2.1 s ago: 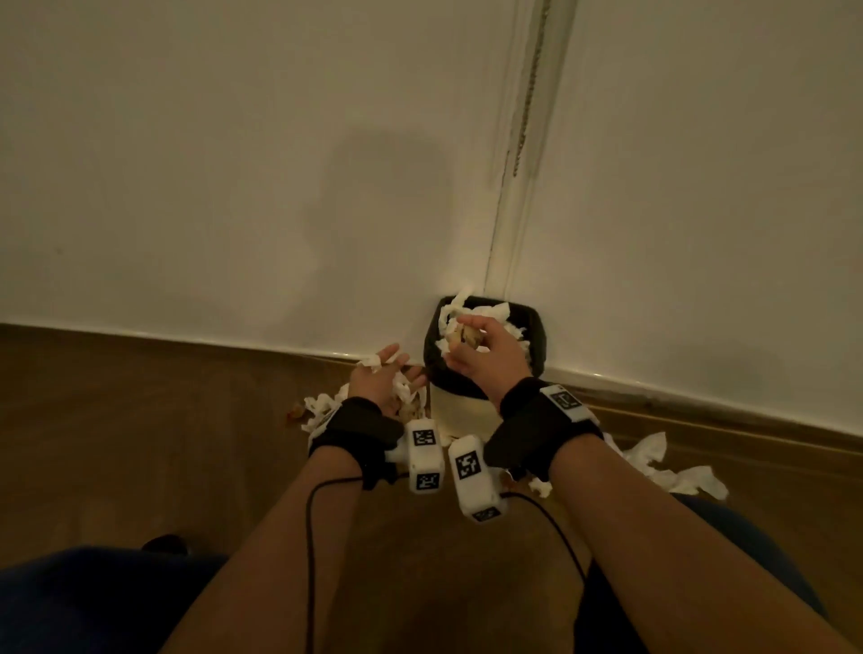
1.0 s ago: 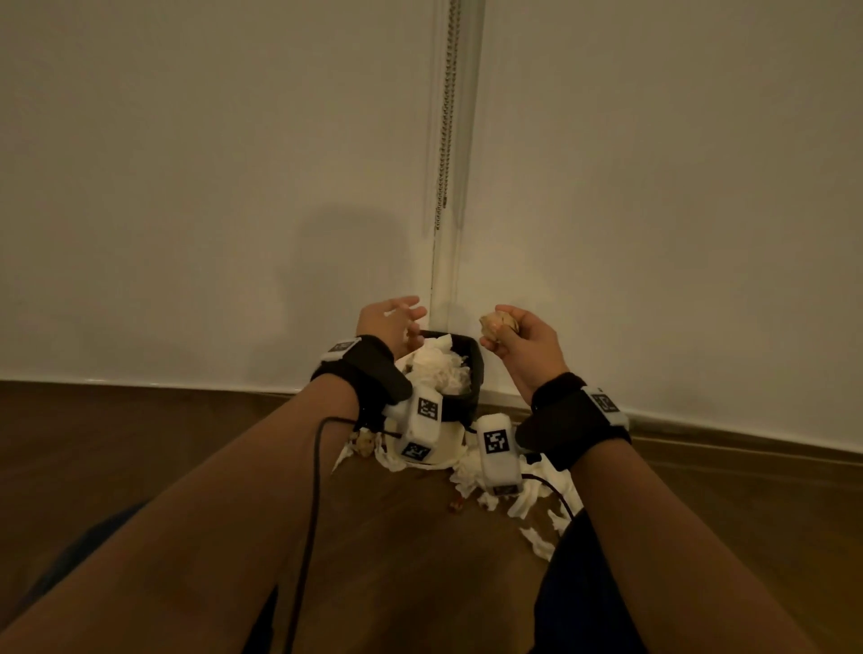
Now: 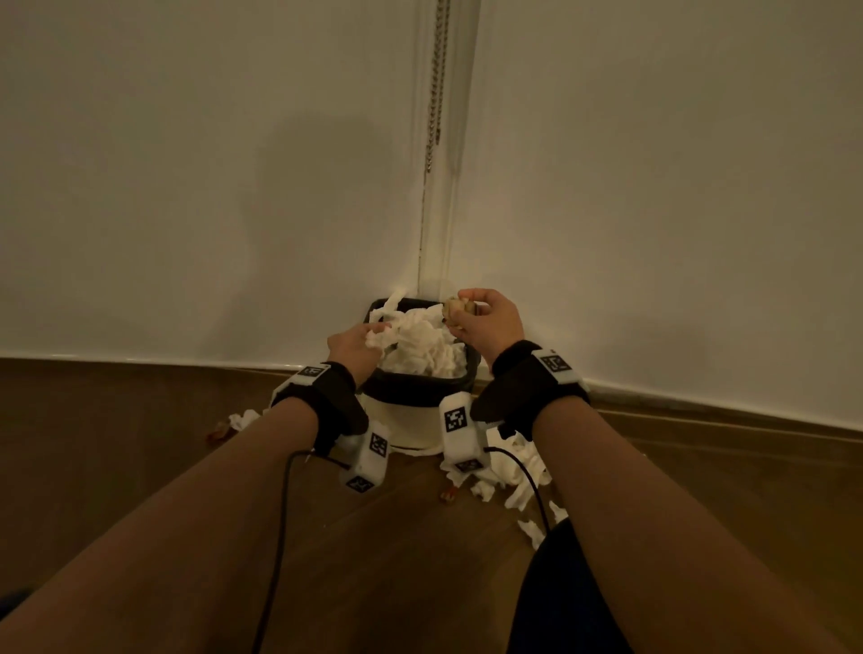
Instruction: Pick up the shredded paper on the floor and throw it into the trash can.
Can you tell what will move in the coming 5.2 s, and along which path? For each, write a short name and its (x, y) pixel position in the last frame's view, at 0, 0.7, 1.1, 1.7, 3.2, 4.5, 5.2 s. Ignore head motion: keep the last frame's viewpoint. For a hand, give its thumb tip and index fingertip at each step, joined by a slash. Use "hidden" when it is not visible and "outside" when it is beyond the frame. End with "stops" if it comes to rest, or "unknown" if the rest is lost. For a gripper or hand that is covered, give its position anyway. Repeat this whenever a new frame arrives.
clump of white shredded paper: (275, 414) (275, 414) (275, 414) (275, 414) (275, 414) (275, 414) (305, 405)
twisted white paper strip: (244, 421) (244, 421) (244, 421) (244, 421) (244, 421) (244, 421) (256, 446)
left hand: (378, 343)/(385, 328) (383, 347)/(384, 329) (409, 353)/(407, 350) (409, 358)/(393, 348) (258, 455)/(250, 443) (250, 447)/(239, 432) (256, 442)/(245, 430)
right hand: (448, 310)/(455, 299) (420, 360)/(424, 358) (389, 391)/(399, 380) (417, 393)/(420, 366) (292, 420)/(291, 414) (296, 457)/(297, 442) (305, 415)/(307, 382)

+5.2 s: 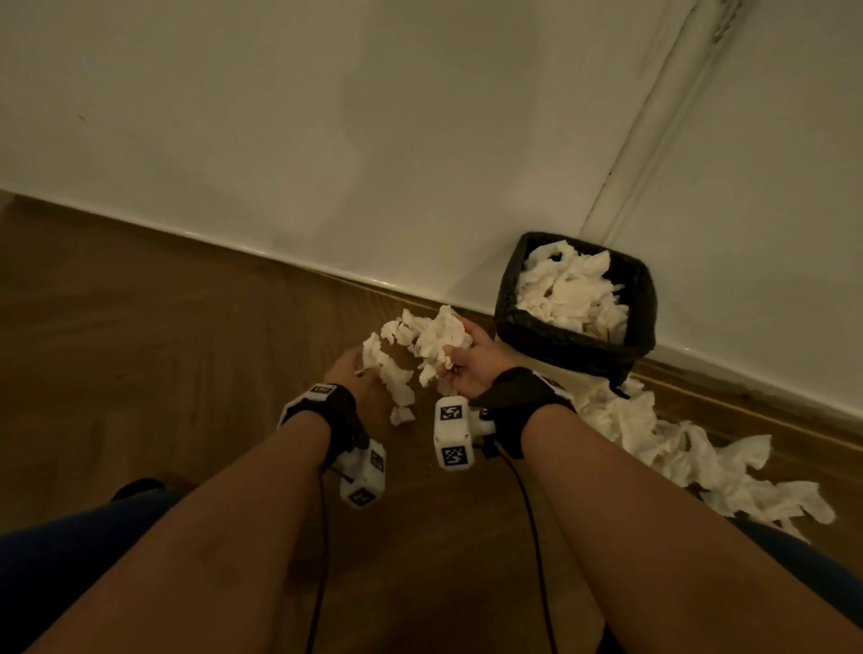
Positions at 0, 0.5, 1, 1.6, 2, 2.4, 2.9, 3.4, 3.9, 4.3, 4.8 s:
clump of white shredded paper: (437, 340) (500, 266) (658, 194) (606, 296) (588, 303) hidden hidden hidden hidden hidden hidden
twisted white paper strip: (388, 373) (435, 327) (576, 183) (591, 287) hidden hidden hidden hidden hidden hidden hidden
crumpled red-brown wrapper: hidden hidden (543, 218) hidden hidden hidden hidden hidden hidden (547, 307) (547, 307)
small white paper scrap: hidden hidden (449, 394) (449, 394) (449, 394) (449, 394) (449, 394) (449, 394) (449, 394) (449, 394) (416, 377)
small brown paper wad: hidden (455, 389) (455, 389) (455, 389) (455, 389) (455, 389) (455, 389) (455, 389) (455, 389) (455, 389) (450, 410)
left hand: (381, 367)/(369, 351) (400, 310)/(407, 307) (534, 198)/(543, 198) (568, 285)/(562, 279) (567, 312)/(563, 300) (563, 316)/(560, 305) (550, 340)/(532, 341) (573, 336)/(560, 319) (433, 379)/(427, 350) (420, 430)/(424, 380) (384, 409)/(387, 389)
right hand: (444, 353)/(446, 316) (520, 273)/(509, 249) (679, 215)/(688, 188) (621, 297)/(618, 295) (608, 305)/(612, 302) (578, 315)/(581, 309) unknown

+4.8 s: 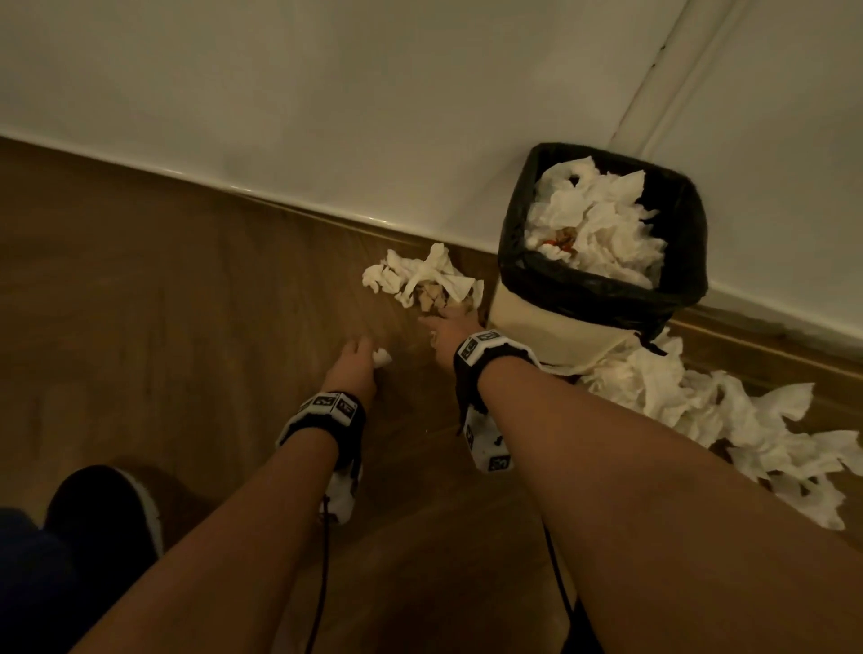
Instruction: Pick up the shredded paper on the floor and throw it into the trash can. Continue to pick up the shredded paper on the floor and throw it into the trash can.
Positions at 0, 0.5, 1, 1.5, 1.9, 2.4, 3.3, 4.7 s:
small white paper scrap: (380, 357) hidden hidden hidden (319, 461) outside outside hidden
small brown paper wad: (442, 367) (437, 389) (432, 422) (495, 369) (568, 309) (714, 188) hidden hidden
left hand: (366, 367)/(369, 343) (370, 350)/(363, 358) (357, 363)/(356, 364) (338, 371)/(345, 362) (372, 339)/(384, 326) (644, 166)/(643, 142) (584, 219)/(607, 194) (409, 305)/(419, 290)
right hand: (440, 342)/(422, 317) (442, 401)/(431, 390) (426, 436)/(425, 418) (458, 407)/(455, 404) (472, 353)/(469, 348) (707, 180)/(687, 193) (680, 204)/(685, 224) (413, 326)/(411, 293)

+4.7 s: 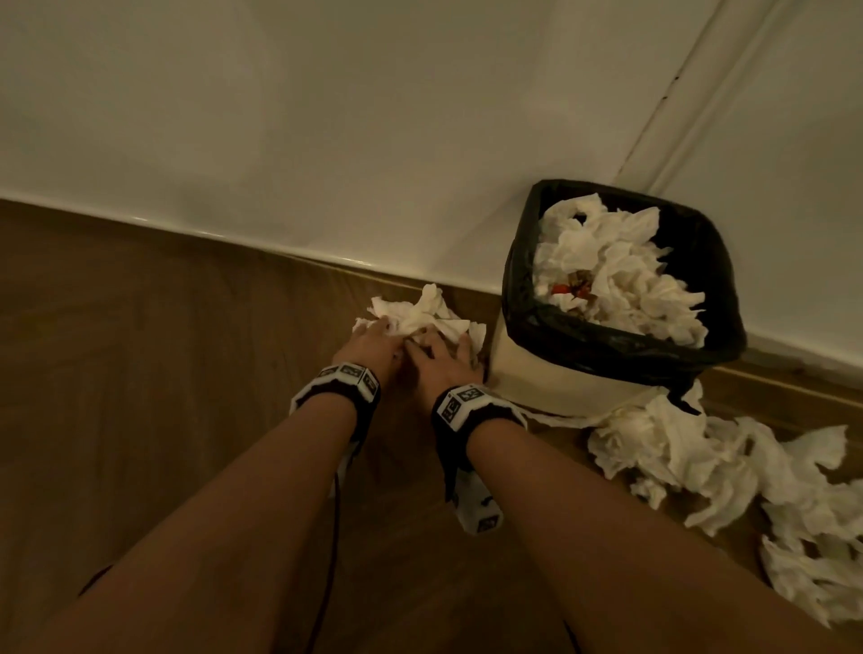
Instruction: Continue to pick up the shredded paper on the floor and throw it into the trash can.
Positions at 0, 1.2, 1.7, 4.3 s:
bunch of white paper strips: (431, 312) (393, 347) (469, 170) (606, 233)
crumpled brown paper: hidden (450, 327) (561, 189) (679, 235)
left hand: (401, 354)/(411, 335) (381, 326)/(376, 313) (429, 241)/(414, 228) (608, 307)/(579, 287)
right hand: (407, 378)/(403, 341) (449, 346)/(455, 305) (582, 202)/(605, 148) (634, 281)/(627, 287)

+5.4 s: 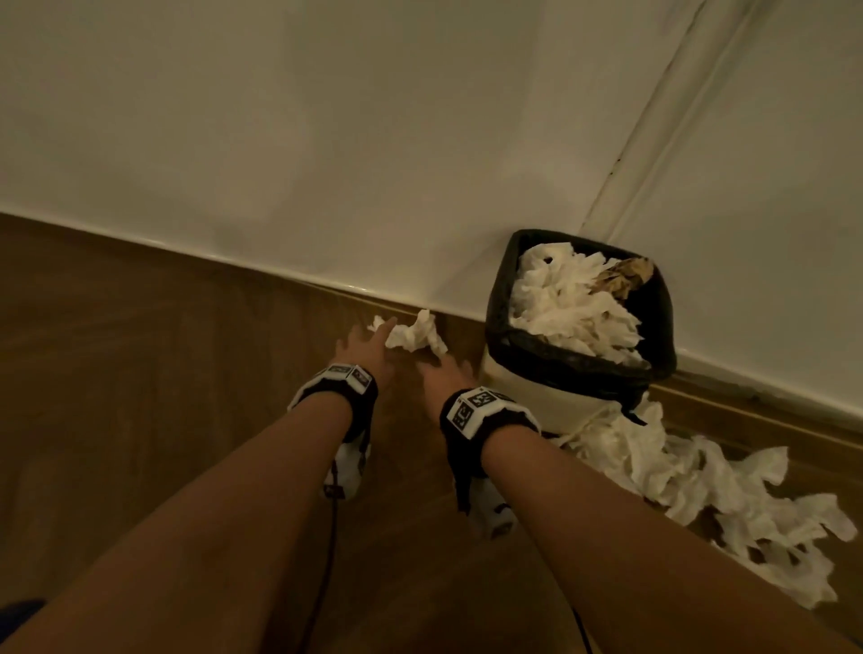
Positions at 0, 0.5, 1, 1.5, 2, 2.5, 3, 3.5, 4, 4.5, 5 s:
crumpled white paper piece: (411, 333) (423, 330) (416, 368) (481, 321) outside (727, 177) (652, 242) (611, 313) hidden hidden hidden
left hand: (394, 360)/(393, 317) (430, 348)/(433, 319) (405, 373)/(408, 370) (470, 285)/(433, 319) (765, 52)/(759, 55) (780, 106)/(783, 83) (611, 243)/(629, 249) (589, 319)/(588, 305) (638, 296)/(643, 255) (826, 403)/(837, 397) (589, 485)/(592, 480)
right hand: (412, 382)/(415, 360) (436, 403)/(440, 394) (436, 401)/(435, 400) (488, 354)/(463, 341) outside outside (761, 293)/(747, 279) (673, 333)/(657, 328) (750, 320)/(707, 301) outside (813, 584)/(783, 562)

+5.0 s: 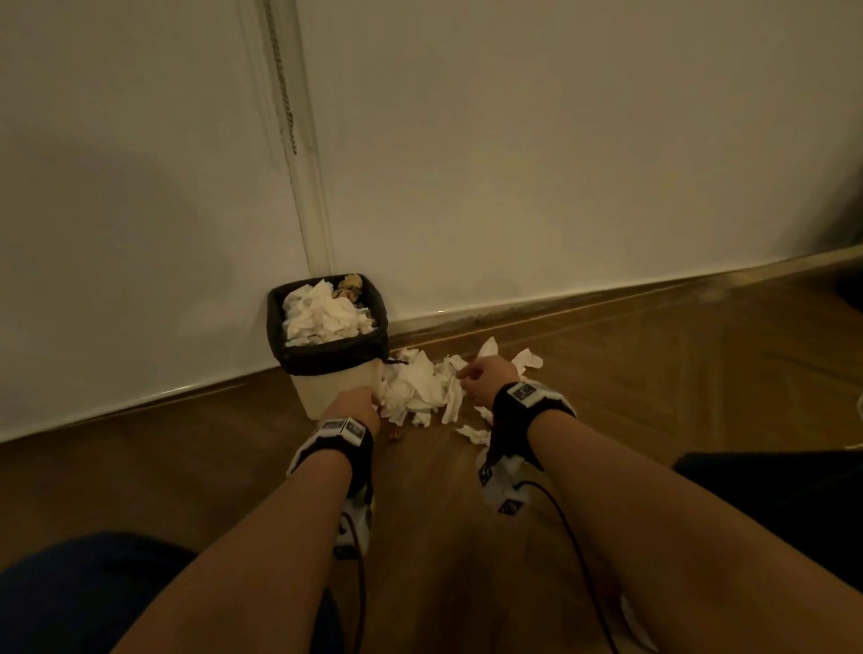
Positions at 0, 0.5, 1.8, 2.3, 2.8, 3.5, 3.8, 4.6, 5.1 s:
long white paper strip: (363, 415) (363, 415) (383, 402) (409, 336) (340, 276) (312, 296) stops
small red wrapper: (396, 434) (396, 434) (407, 402) (426, 338) (367, 276) hidden hidden hidden hidden
left hand: (370, 403)/(377, 403) (358, 434)/(362, 412) (379, 411)/(377, 409) (394, 343)/(400, 334) (311, 279)/(309, 275) (366, 308)/(372, 301) (412, 372)/(420, 364) (461, 430)/(464, 416) (457, 433)/(457, 423)
right hand: (462, 379)/(457, 380) (394, 429)/(415, 411) (404, 409)/(405, 401) (418, 347)/(420, 339) (360, 288)/(362, 281) (428, 312)/(419, 303) (459, 374)/(456, 373) (474, 460)/(473, 453) (496, 444)/(490, 424)

